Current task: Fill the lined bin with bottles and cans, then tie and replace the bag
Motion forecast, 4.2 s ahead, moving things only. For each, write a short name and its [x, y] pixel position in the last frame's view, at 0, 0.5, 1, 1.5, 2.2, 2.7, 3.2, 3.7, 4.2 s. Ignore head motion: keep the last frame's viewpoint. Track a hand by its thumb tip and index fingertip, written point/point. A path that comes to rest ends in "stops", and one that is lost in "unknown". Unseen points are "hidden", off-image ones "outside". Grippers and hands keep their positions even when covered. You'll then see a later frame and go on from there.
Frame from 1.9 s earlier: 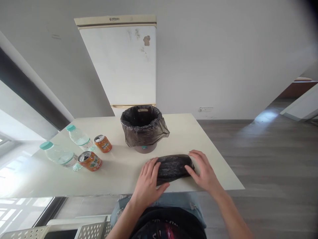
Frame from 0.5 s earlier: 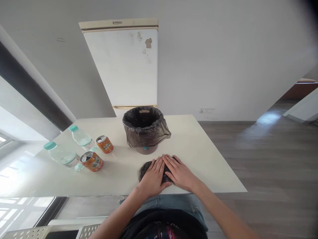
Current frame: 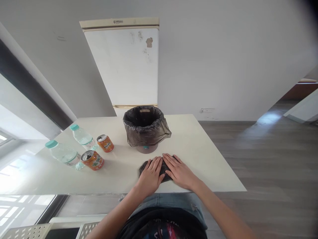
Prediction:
folded black garbage bag: [161, 170] [161, 170] [163, 169] [158, 170] [163, 171] [162, 170] [162, 170] [166, 171] [172, 164]
left hand: [164, 173]/[164, 159] [157, 174]/[156, 159] [159, 170]/[157, 155] [174, 167]/[172, 154] [152, 169]/[153, 156] [145, 168]/[146, 157] [151, 173]/[150, 161] [152, 174]/[152, 162] [163, 172]/[161, 160]
right hand: [167, 171]/[162, 157] [166, 171]/[162, 157] [174, 162]/[170, 149] [175, 161]/[171, 149] [173, 160]/[172, 149] [185, 154]/[182, 149] [172, 160]/[176, 163] [180, 167]/[181, 165] [191, 152]/[184, 150]

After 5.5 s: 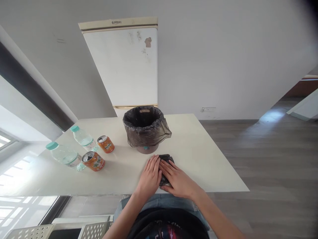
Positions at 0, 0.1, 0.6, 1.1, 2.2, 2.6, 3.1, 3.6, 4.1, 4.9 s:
folded black garbage bag: [164, 169] [164, 169] [162, 168] [163, 179] [163, 169] [162, 170] [161, 170] [162, 170] [162, 170] [157, 169]
left hand: [158, 170]/[161, 157] [160, 172]/[162, 158] [160, 178]/[165, 167] [157, 192]/[164, 186] [164, 174]/[163, 160] [164, 175]/[164, 161] [162, 176]/[163, 161] [159, 174]/[163, 161] [159, 174]/[163, 161] [173, 188]/[171, 165]
right hand: [163, 187]/[157, 165] [166, 183]/[159, 163] [170, 181]/[162, 165] [177, 187]/[167, 181] [166, 172]/[161, 161] [166, 174]/[160, 160] [166, 174]/[160, 160] [167, 174]/[160, 161] [164, 174]/[160, 160] [165, 178]/[161, 160]

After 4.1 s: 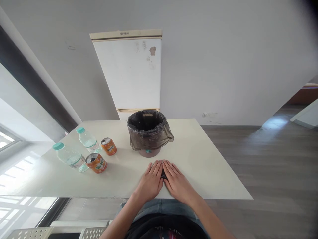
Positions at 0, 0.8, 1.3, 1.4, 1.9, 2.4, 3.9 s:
folded black garbage bag: [163, 174] [159, 172] [161, 173] [159, 173] [193, 160] [200, 157] [200, 157]
left hand: [161, 178]/[164, 165] [175, 192]/[172, 169] [168, 192]/[164, 167] [159, 182]/[157, 163] [150, 176]/[152, 166] [99, 168]/[89, 165] unknown
right hand: [166, 178]/[161, 163] [166, 182]/[163, 163] [162, 185]/[161, 164] [162, 189]/[158, 168] [198, 168]/[191, 157] [206, 165]/[199, 154] [206, 165]/[200, 154]

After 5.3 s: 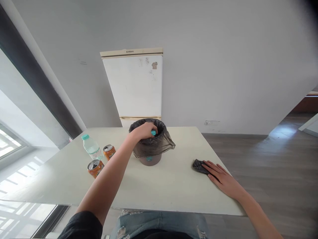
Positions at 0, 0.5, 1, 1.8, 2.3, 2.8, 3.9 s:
clear plastic bottle with teal cap: [92, 148] [92, 148] [92, 148] [92, 148] [92, 148] hidden [151, 128]
left hand: [152, 136]/[157, 135] [155, 133]/[155, 125] [85, 140]/[83, 136] [105, 141]/[96, 135] [117, 137]/[114, 132] unknown

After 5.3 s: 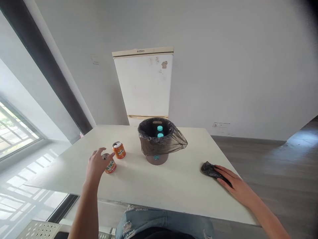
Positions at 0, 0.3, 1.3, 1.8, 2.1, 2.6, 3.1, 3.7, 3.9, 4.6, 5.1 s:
folded black garbage bag: [212, 171] [213, 170] [221, 171] [220, 171] [218, 171] [217, 171] [214, 171] [217, 171] stops
orange soda can: [109, 164] [110, 163] [152, 127] [151, 133] [151, 134] [152, 136] [152, 136] hidden hidden hidden hidden
orange soda can: [119, 150] [119, 150] [119, 150] [119, 150] [119, 150] [119, 150] [118, 150] [144, 119] [149, 125] [149, 129] [149, 130]
left hand: [113, 152]/[106, 150] [112, 155]/[107, 155] [154, 134]/[155, 127] [150, 136]/[153, 134] [149, 135]/[153, 134] [128, 119]/[128, 118] [121, 147]/[115, 142] [144, 120]/[140, 109] [151, 126]/[149, 117] [150, 133]/[152, 125] [137, 128]/[135, 124]
right hand: [218, 179]/[214, 169] [218, 179]/[214, 168] [218, 179]/[214, 168] [218, 179]/[214, 168] [218, 179]/[214, 168] [219, 179]/[214, 168] [219, 179]/[214, 168] [219, 179]/[214, 168] [219, 179]/[214, 168] [219, 179]/[214, 168] [220, 179]/[218, 162]

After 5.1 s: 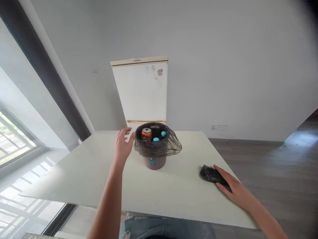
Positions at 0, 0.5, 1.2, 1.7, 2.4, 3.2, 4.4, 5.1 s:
folded black garbage bag: [212, 175] [222, 206] stops
translucent black bin liner: [156, 140] [156, 140] [152, 133] [151, 134] [152, 131] [151, 132] [156, 132] [156, 131]
left hand: [135, 133]/[133, 130] [131, 149]/[136, 155] [117, 130]/[122, 130] [123, 135]/[120, 131] [112, 134]/[116, 135] [112, 126]/[115, 127] [148, 122]/[148, 125] [151, 127]/[157, 123]
right hand: [218, 183]/[215, 166] [211, 163]/[209, 159] [184, 123]/[183, 124] [186, 125]/[187, 126] [182, 132]/[185, 128] [182, 119]/[187, 116] [166, 117]/[166, 121] [153, 129]/[154, 128]

